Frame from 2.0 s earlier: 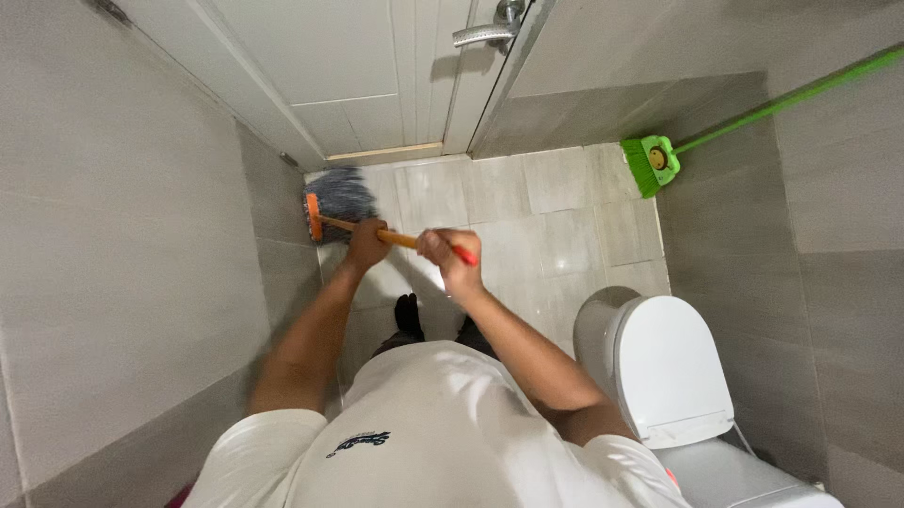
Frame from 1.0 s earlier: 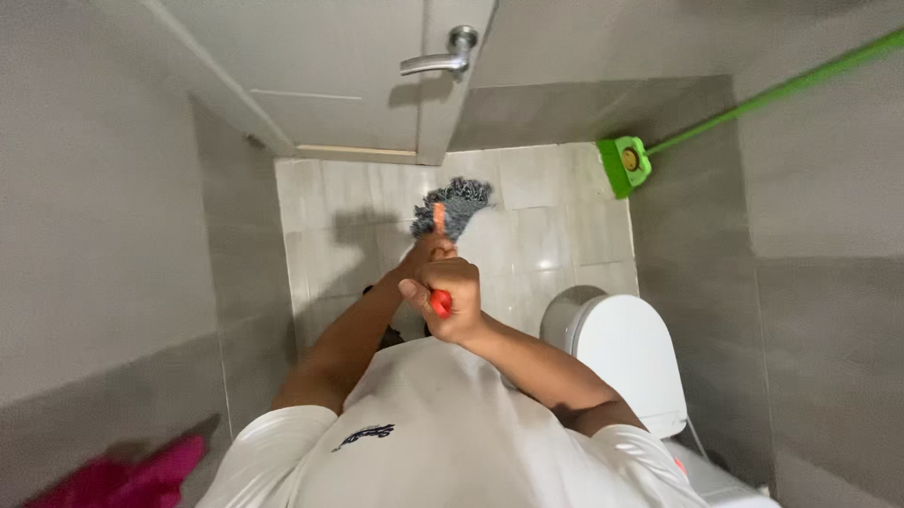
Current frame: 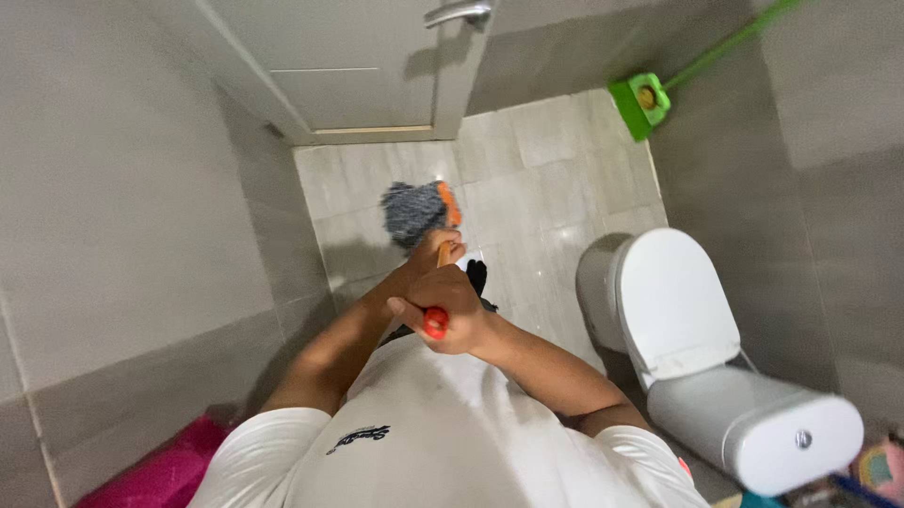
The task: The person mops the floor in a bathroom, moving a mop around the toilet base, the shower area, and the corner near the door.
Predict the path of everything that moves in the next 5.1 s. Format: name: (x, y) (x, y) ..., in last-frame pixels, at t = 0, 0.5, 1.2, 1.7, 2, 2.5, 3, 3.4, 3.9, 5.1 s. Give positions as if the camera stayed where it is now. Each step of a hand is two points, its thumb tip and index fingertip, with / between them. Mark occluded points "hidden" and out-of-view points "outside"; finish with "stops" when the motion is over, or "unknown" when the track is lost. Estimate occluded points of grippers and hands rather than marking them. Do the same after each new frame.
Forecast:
gray string mop with orange handle: (431, 212) (465, 219) (487, 250) (695, 199) (704, 195) (754, 267) (753, 322) (716, 221) (687, 263) (660, 248)
left hand: (463, 248)/(449, 253) (467, 264)/(460, 267) (526, 246)/(517, 251) (635, 249)/(633, 248) (648, 256)/(648, 255) (656, 332)/(649, 334) (673, 322)/(669, 303) (620, 255)/(621, 250) (571, 308)/(569, 309) (549, 301)/(545, 305)
right hand: (391, 302)/(425, 320) (467, 300)/(496, 304) (611, 239)/(629, 263) (723, 234)/(719, 257) (795, 235)/(768, 265) (874, 255)/(827, 266) (843, 281)/(799, 302) (773, 392)/(740, 385) (819, 372)/(774, 363) (751, 432)/(710, 407)

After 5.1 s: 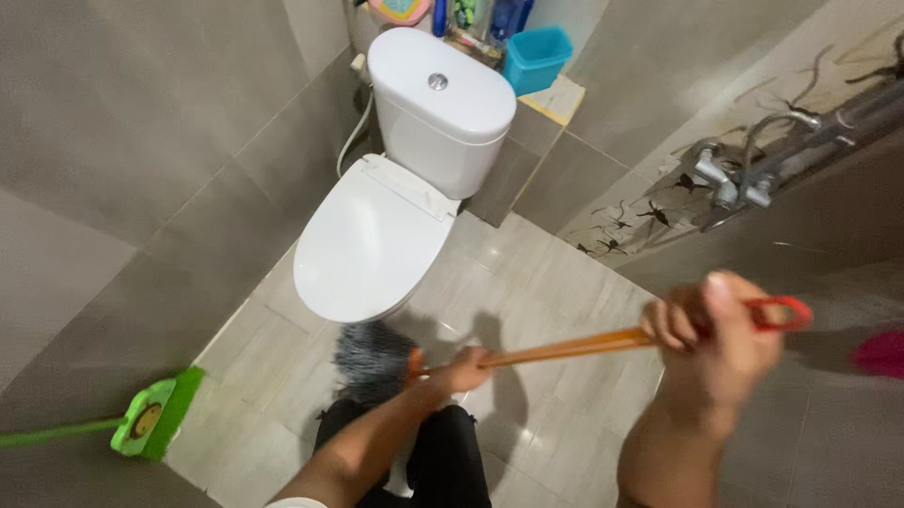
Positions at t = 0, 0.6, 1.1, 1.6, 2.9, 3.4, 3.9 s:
gray string mop with orange handle: (395, 363) (352, 394) (291, 406) (451, 352) (118, 416) (350, 398) (562, 363)
left hand: (492, 369)/(496, 366) (419, 362)/(418, 362) (378, 368)/(378, 368) (530, 368)/(517, 361) (291, 410)/(277, 413) (466, 429)/(458, 413) (585, 423)/(578, 409)
right hand: (720, 288)/(716, 340) (657, 261)/(631, 291) (565, 303)/(560, 334) outside (366, 460)/(393, 490) (564, 478)/outside outside

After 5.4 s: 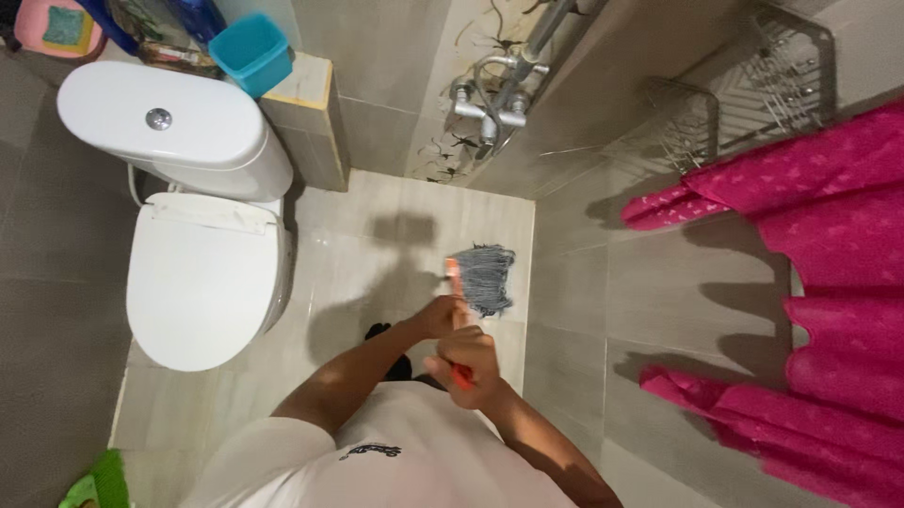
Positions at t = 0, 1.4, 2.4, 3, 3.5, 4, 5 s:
gray string mop with orange handle: (472, 281) (569, 254) (552, 234) (474, 210) (428, 203) (582, 187) (364, 233)
left hand: (468, 322)/(466, 318) (564, 286)/(564, 287) (567, 272)/(561, 262) (485, 245)/(479, 240) (480, 229)/(476, 223) (558, 225)/(558, 227) (407, 237)/(400, 234)
right hand: (427, 360)/(460, 370) (630, 297)/(635, 306) (648, 260)/(659, 282) (621, 231)/(619, 254) (601, 203)/(606, 227) (572, 196)/(594, 221) (442, 241)/(460, 229)

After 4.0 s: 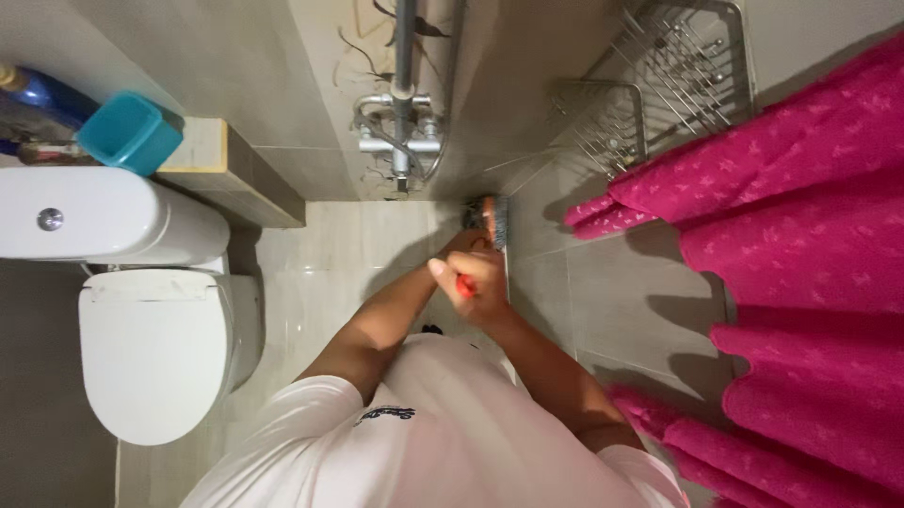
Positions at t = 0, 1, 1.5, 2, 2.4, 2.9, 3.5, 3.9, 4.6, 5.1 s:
gray string mop with orange handle: (487, 222) (256, 310) (281, 504) (299, 383) (303, 364) outside (364, 426) (394, 331) (421, 497) (436, 283)
left hand: (489, 251)/(492, 252) (331, 288)/(325, 286) (325, 393)/(316, 404) (354, 285)/(354, 298) (371, 322)/(368, 330) (386, 459)/(382, 465) (419, 318)/(416, 327) (439, 285)/(439, 289) (418, 349)/(417, 360) (466, 265)/(468, 262)
right hand: (434, 262)/(468, 284) (280, 346)/(314, 320) (268, 385)/(303, 372) (325, 374)/(356, 368) (362, 504)/(384, 465) outside/(385, 486) (438, 449)/(456, 439) (484, 416)/(496, 383) (442, 351)/(471, 333) (498, 400)/(513, 372)

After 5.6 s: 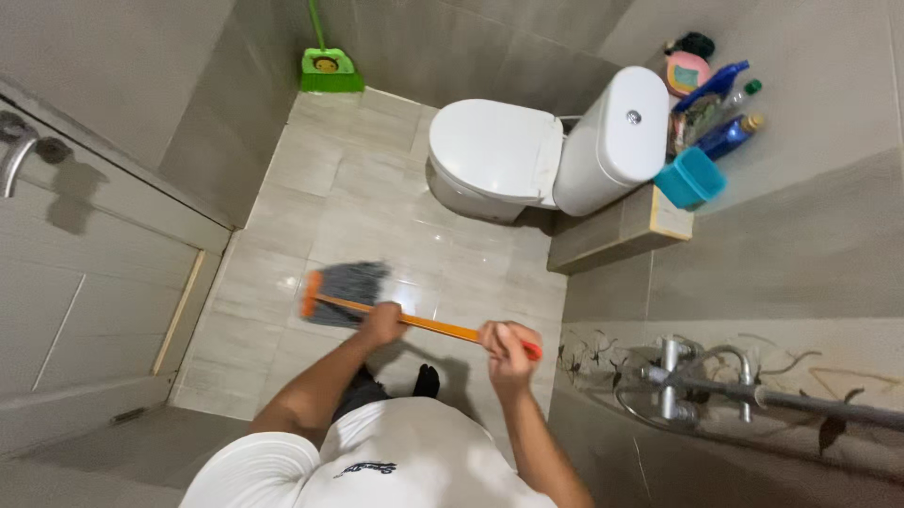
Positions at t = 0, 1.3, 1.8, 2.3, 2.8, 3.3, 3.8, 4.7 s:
gray string mop with orange handle: (336, 296) (259, 231) (130, 293) (116, 332) (184, 137) (171, 311) (193, 210) (190, 368)
left hand: (409, 325)/(398, 320) (342, 270)/(337, 270) (243, 287)/(240, 300) (232, 258)/(234, 273) (270, 171)/(272, 173) (233, 263)/(223, 281) (261, 183)/(259, 191) (250, 289)/(256, 297)
right hand: (502, 332)/(510, 357) (325, 279)/(340, 301) (157, 261)/(208, 268) (146, 169)/(188, 186) (132, 141)/(167, 135) (156, 151)/(192, 150) (194, 85)/(212, 92) (189, 191)/(219, 185)

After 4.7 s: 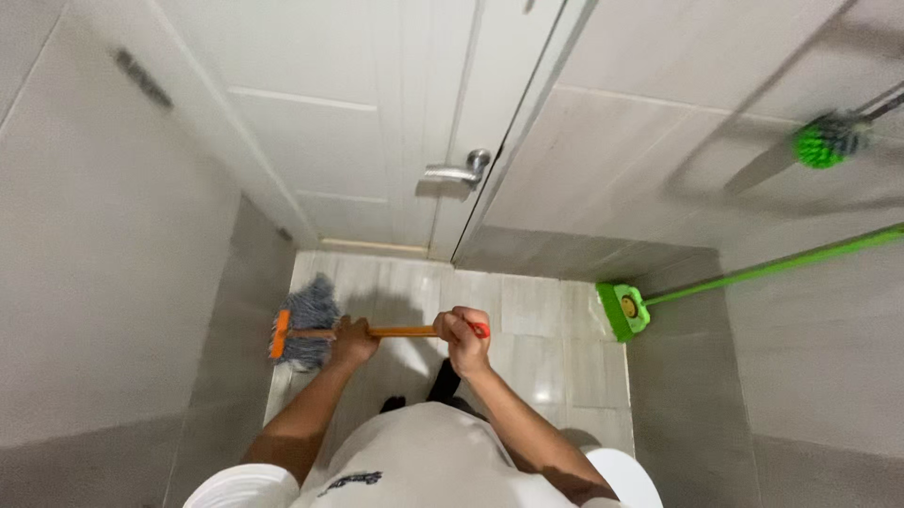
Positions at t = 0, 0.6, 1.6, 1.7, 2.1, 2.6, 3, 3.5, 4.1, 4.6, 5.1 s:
gray string mop with orange handle: (301, 332) (451, 348) (447, 389) (478, 388) (481, 397) (382, 413) (499, 424) (362, 436) (382, 464) (335, 465) (296, 488)
left hand: (387, 332)/(381, 337) (447, 379)/(448, 378) (492, 413)/(483, 409) (504, 424)/(497, 420) (486, 421)/(484, 417) (452, 408)/(448, 410) (519, 445)/(516, 437) (411, 436)/(406, 430) (446, 476)/(443, 468) (387, 463)/(382, 464) (389, 468)/(377, 470)
right hand: (448, 319)/(461, 338) (345, 412)/(368, 422) (489, 492)/(513, 507) (482, 498)/outside (549, 507)/outside (539, 455)/(543, 481) outside outside outside outside outside

